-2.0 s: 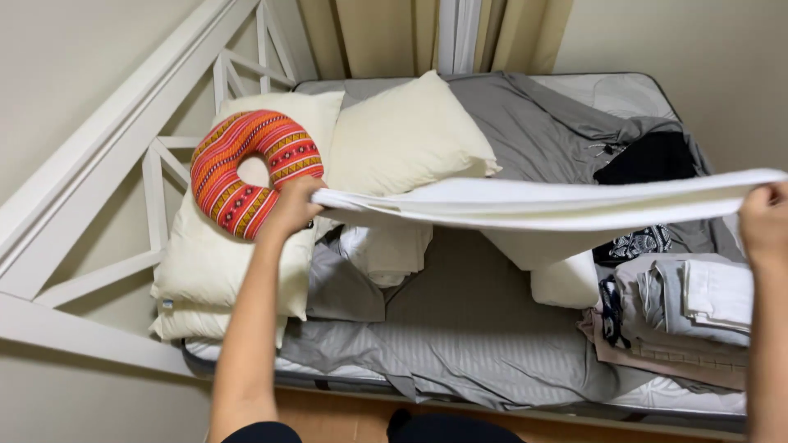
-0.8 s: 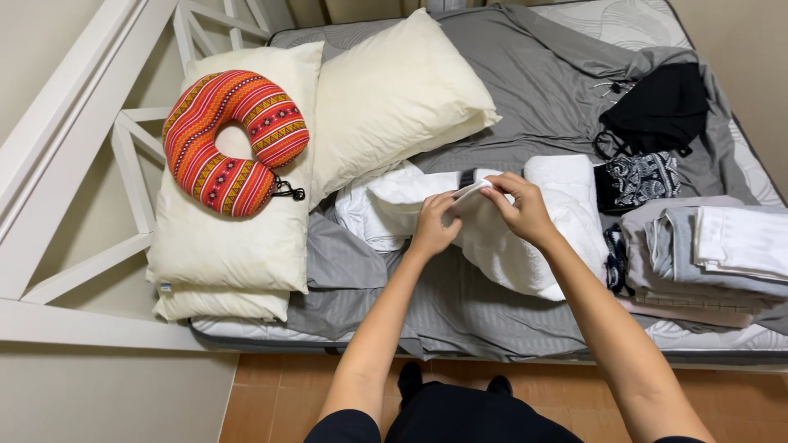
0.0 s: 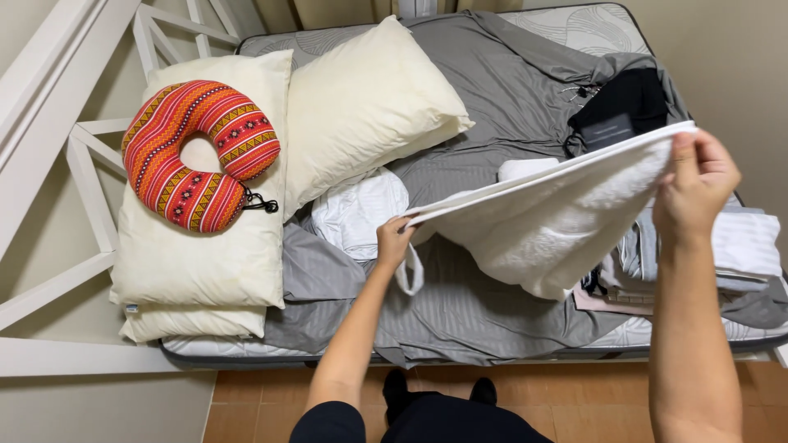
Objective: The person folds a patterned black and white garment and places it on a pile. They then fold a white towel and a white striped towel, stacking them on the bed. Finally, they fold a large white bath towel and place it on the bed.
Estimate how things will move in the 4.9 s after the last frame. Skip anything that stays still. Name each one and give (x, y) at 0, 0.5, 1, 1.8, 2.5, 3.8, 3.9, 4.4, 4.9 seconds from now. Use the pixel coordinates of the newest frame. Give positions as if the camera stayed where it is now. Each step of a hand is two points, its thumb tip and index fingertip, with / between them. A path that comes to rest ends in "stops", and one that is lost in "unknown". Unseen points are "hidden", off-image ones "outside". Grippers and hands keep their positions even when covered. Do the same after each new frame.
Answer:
large white bath towel: (554, 221) (544, 221) (514, 252) (510, 250) (521, 170) (460, 165) (463, 202) (440, 265) (433, 250)
left hand: (413, 227)/(415, 218) (400, 221)/(399, 207) (487, 208)/(488, 197) (404, 215)/(410, 213) (255, 127)/(253, 114) (188, 153)/(199, 137) (222, 212)/(236, 200) (289, 327)/(298, 324) (296, 267)/(295, 273)
right hand: (680, 133)/(673, 134) (676, 131)/(670, 132) (493, 214)/(493, 203) (521, 240)/(532, 223) outside (686, 126)/(684, 114) (677, 174)/(677, 162) (607, 259)/(602, 253) (497, 163)/(506, 157)

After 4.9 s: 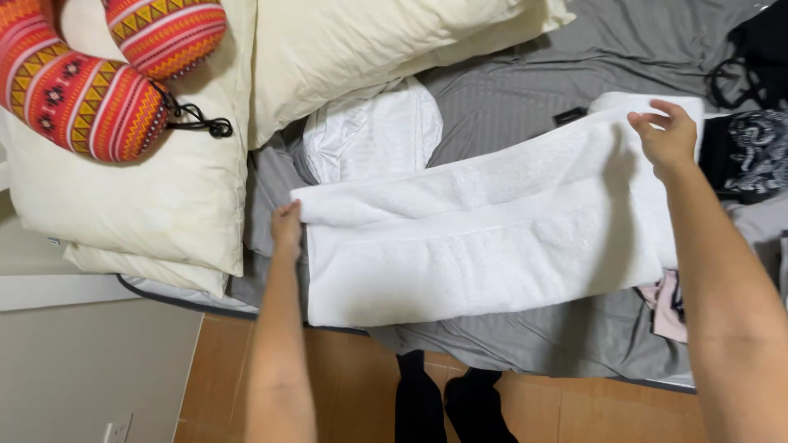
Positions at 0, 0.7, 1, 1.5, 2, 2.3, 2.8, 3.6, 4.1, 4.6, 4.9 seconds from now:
large white bath towel: (486, 228) (470, 202) (474, 209) (525, 235) (561, 284) (525, 228) (487, 217) (482, 238) (475, 229) (473, 231) (481, 231)
left hand: (302, 204)/(301, 211) (332, 273)/(330, 272) (330, 254)/(318, 250) (504, 144)/(509, 56) (566, 144)/(569, 119) (460, 104)/(459, 98) (388, 116)/(393, 111) (408, 282)/(392, 283) (477, 231)/(478, 206) (382, 242)/(402, 223) (403, 230)/(418, 214)
right hand: (628, 123)/(644, 113) (610, 230)/(622, 234) (630, 219)/(660, 213) (562, 117)/(596, 78) (672, 247)/(692, 222) (600, 369)/(621, 322) (618, 246)/(664, 212) (519, 323)/(518, 309) (482, 232)/(492, 206) (552, 276)/(535, 249) (561, 268)/(527, 246)

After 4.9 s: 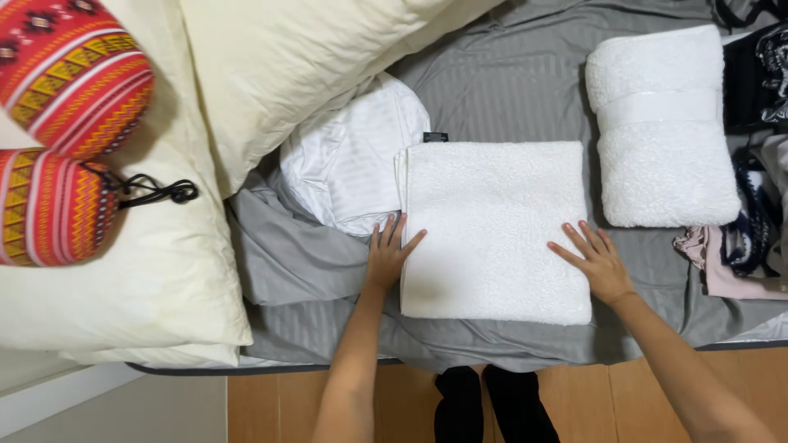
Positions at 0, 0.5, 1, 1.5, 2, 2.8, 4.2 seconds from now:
large white bath towel: (495, 231) (495, 242) (498, 242) (494, 257) (493, 251) (505, 242) (647, 93)
left hand: (409, 250)/(422, 231) (417, 260)/(416, 248) (428, 240)/(409, 233) (402, 244)/(403, 253) (426, 218)/(408, 219) (433, 202)/(417, 209) (666, 123)/(652, 67)
right hand: (593, 256)/(551, 241) (570, 273)/(568, 256) (562, 263)/(577, 245) (564, 253)/(572, 256) (562, 239)/(567, 244) (580, 260)/(561, 249) (587, 188)/(577, 192)

